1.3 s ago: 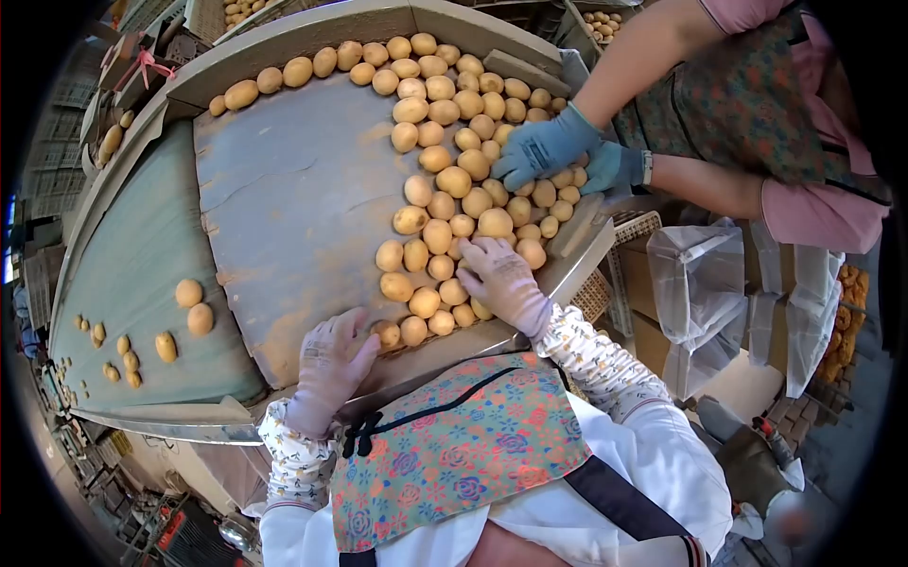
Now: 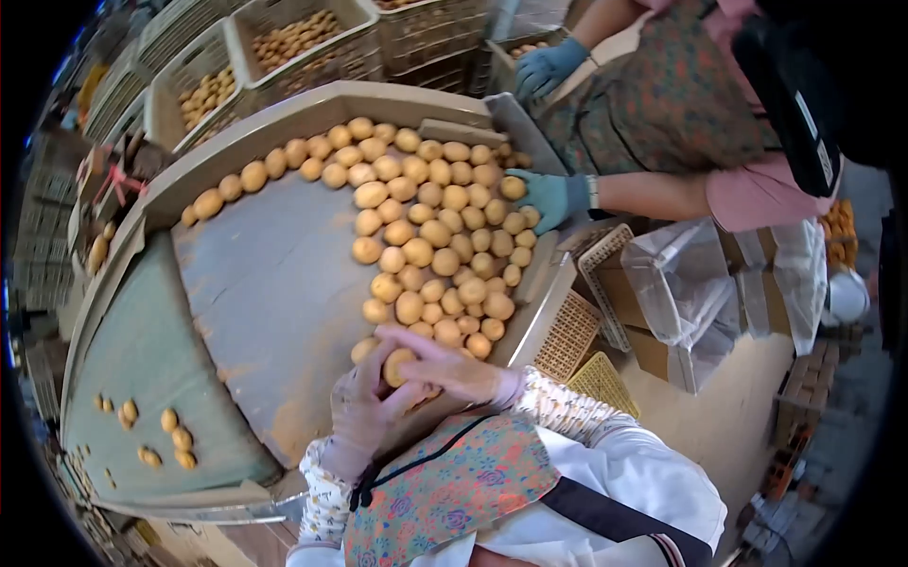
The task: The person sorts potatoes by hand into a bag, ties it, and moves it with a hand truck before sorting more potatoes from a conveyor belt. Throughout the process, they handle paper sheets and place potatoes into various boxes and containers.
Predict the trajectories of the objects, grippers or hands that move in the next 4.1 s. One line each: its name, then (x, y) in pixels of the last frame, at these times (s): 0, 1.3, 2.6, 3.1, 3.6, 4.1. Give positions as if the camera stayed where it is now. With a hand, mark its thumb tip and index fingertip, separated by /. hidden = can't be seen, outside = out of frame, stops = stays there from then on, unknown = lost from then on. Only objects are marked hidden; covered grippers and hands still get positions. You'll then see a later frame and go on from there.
oval yellow potato: hidden hidden (341, 359) (376, 340) (390, 364) (372, 374)
left hand: (404, 379)/(391, 341) (341, 261)/(347, 219) (353, 368)/(336, 330) (388, 360)/(358, 313) (376, 367)/(388, 362) (351, 370)/(372, 358)
right hand: (401, 367)/(383, 330) (431, 332)/(428, 327) (409, 353)/(392, 307) (377, 362)/(357, 307) (378, 370)/(370, 347) (370, 396)/(348, 358)

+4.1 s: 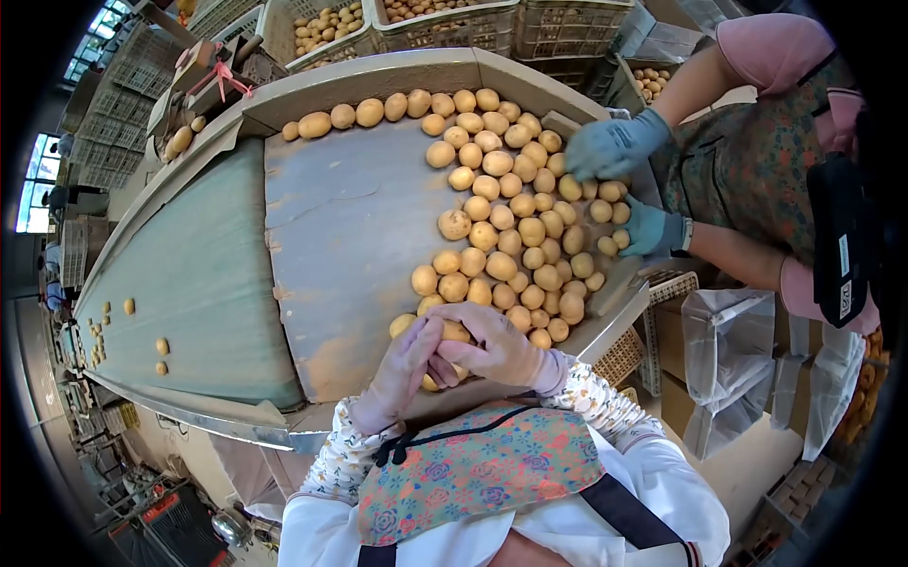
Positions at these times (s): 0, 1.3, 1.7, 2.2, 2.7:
oval yellow potato: (453, 335) (499, 336) (492, 303) hidden hidden
left hand: (435, 325)/(453, 319) (376, 199)/(368, 200) (351, 504)/(350, 503) (369, 402)/(363, 393) (428, 397)/(418, 383)
right hand: (444, 355)/(435, 312) (494, 340)/(498, 306) (495, 320)/(495, 287) (499, 371)/(510, 360) (486, 333)/(494, 326)

